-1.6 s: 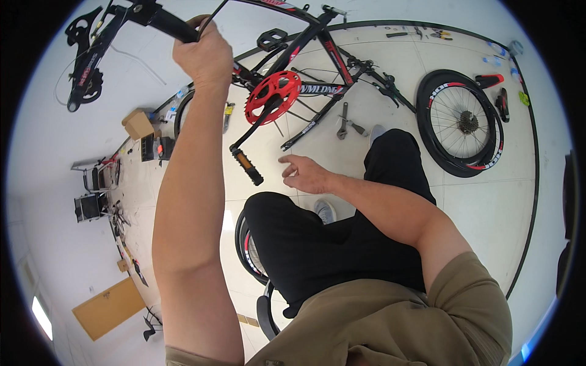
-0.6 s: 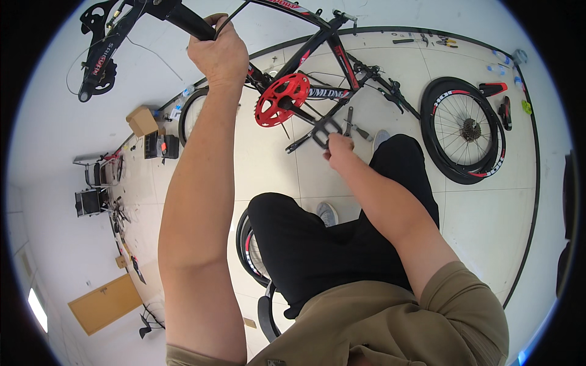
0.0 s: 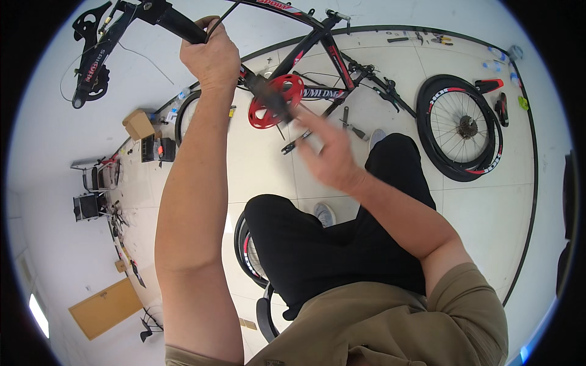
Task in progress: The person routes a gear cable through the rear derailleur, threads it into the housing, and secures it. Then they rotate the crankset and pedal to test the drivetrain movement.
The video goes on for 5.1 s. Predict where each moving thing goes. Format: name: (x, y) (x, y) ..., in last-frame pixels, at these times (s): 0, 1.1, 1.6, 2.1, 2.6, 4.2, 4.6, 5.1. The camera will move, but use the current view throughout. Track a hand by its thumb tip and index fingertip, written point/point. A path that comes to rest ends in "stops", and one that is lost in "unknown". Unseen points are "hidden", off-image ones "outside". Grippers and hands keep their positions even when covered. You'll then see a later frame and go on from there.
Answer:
right hand: (305, 139)/(296, 114) (322, 196)/(311, 197) (319, 193)/(310, 194) (320, 194)/(309, 195) (318, 193)/(308, 194) (307, 183)/(299, 180) (300, 91)/(297, 79) (283, 87)/(281, 80)

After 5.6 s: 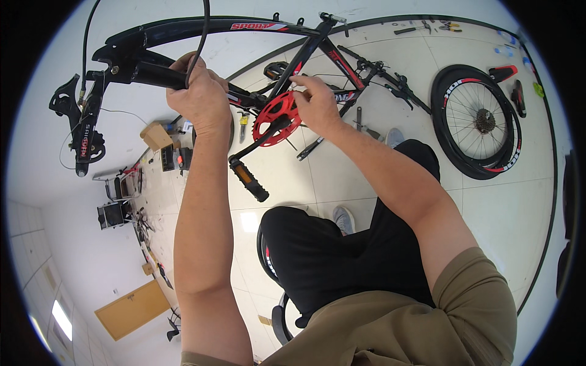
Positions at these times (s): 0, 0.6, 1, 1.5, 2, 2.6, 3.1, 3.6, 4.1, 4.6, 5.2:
right hand: (297, 93)/(294, 83) (298, 101)/(304, 97) (298, 101)/(305, 97) (300, 103)/(307, 100) (300, 103)/(305, 99) (300, 100)/(306, 95) (310, 100)/(307, 97) (305, 101)/(297, 94) (308, 102)/(303, 101) (294, 117)/(277, 99) (315, 167)/(312, 163)

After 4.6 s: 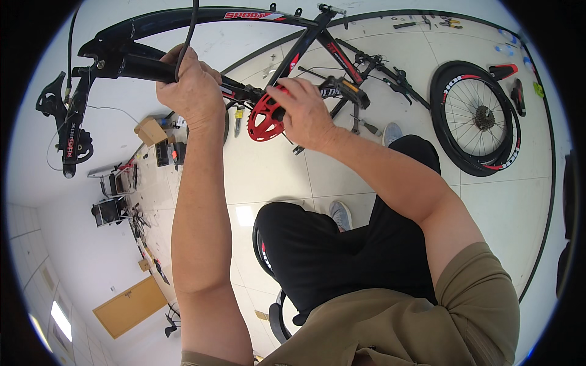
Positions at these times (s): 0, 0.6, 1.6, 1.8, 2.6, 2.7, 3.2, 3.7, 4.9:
right hand: (290, 111)/(272, 92) (311, 162)/(309, 158) (281, 138)/(260, 115) (278, 137)/(257, 131) (306, 139)/(306, 133) (304, 120)/(305, 111) (300, 105)/(291, 85) (275, 162)/(257, 159) (293, 109)/(277, 84)

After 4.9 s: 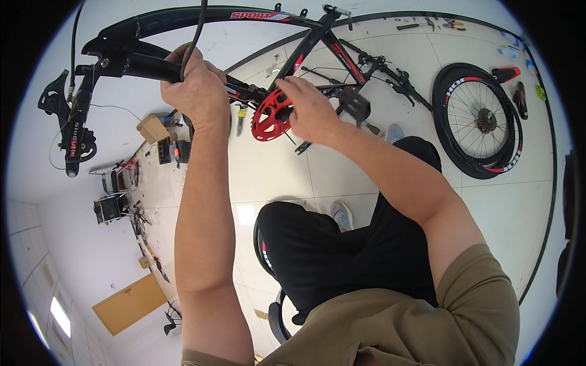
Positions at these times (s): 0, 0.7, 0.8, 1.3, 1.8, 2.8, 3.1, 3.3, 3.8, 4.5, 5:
black bicycle frame: (299, 59) (298, 59) (299, 58) (297, 59) (286, 61) (274, 64) (279, 62) (279, 63) (282, 66) (267, 50) (269, 57)
red crankset with black pedals: (276, 113) (282, 111) (281, 112) (279, 112) (273, 115) (290, 104) (278, 113) (291, 104) (305, 99) (276, 117) (274, 120)
left hand: (196, 49)/(195, 47) (195, 49)/(193, 48) (195, 48)/(193, 48) (194, 48)/(192, 47) (202, 42)/(207, 42) (220, 35)/(224, 34) (224, 33)/(228, 33) (224, 32)/(227, 31) (222, 37)/(224, 36) (249, 55)/(222, 47) (100, 77)/(74, 75)
right hand: (295, 109)/(280, 84) (320, 187)/(316, 186) (318, 185)/(314, 183) (314, 172)/(311, 169) (315, 141)/(323, 129) (333, 90)/(324, 90) (266, 177)/(270, 174) (274, 193)/(279, 192) (341, 140)/(344, 142) (318, 82)/(320, 85) (304, 85)/(309, 88)

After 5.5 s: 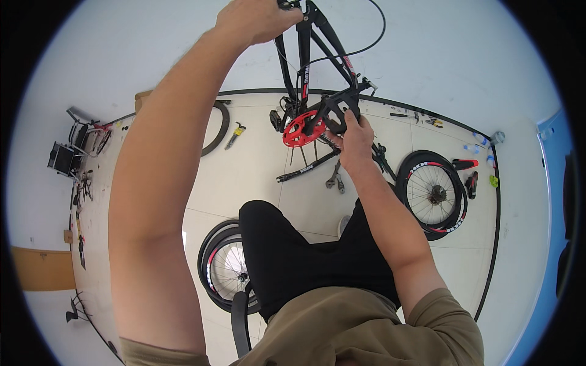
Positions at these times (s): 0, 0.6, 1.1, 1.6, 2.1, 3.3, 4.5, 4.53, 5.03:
black bicycle frame: (322, 84) (335, 96) (342, 98) (343, 100) (343, 100) (343, 100) (335, 100) stops
red crankset with black pedals: (304, 129) (312, 126) stops
left hand: (298, 11)/outside (293, 11)/outside (283, 9)/(252, 3) (289, 9)/(256, 5) (288, 8)/(255, 5) (293, 7)/outside stops
right hand: (345, 110)/(341, 112) (319, 212)/(316, 204) (315, 207)/(311, 201) (312, 208)/(308, 201) (312, 207)/(308, 202) (339, 167)/(340, 163) (313, 208)/(307, 203) stops

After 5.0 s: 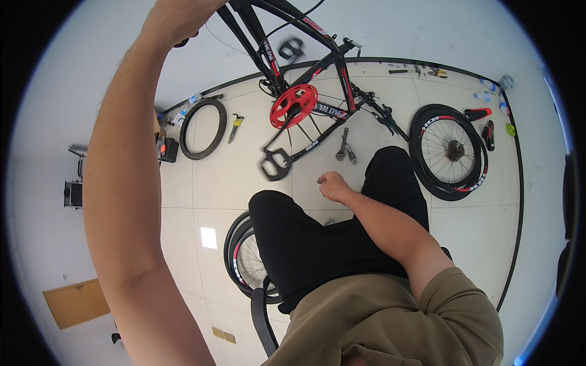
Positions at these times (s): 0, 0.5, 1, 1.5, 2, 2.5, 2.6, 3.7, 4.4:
right hand: (324, 187)/(318, 183) (324, 187)/(318, 183) (325, 187)/(319, 183) (324, 188)/(319, 184) (324, 187)/(318, 184) (324, 187)/(318, 184) (324, 187)/(318, 184) (324, 187)/(318, 182) (375, 98)/(357, 95)

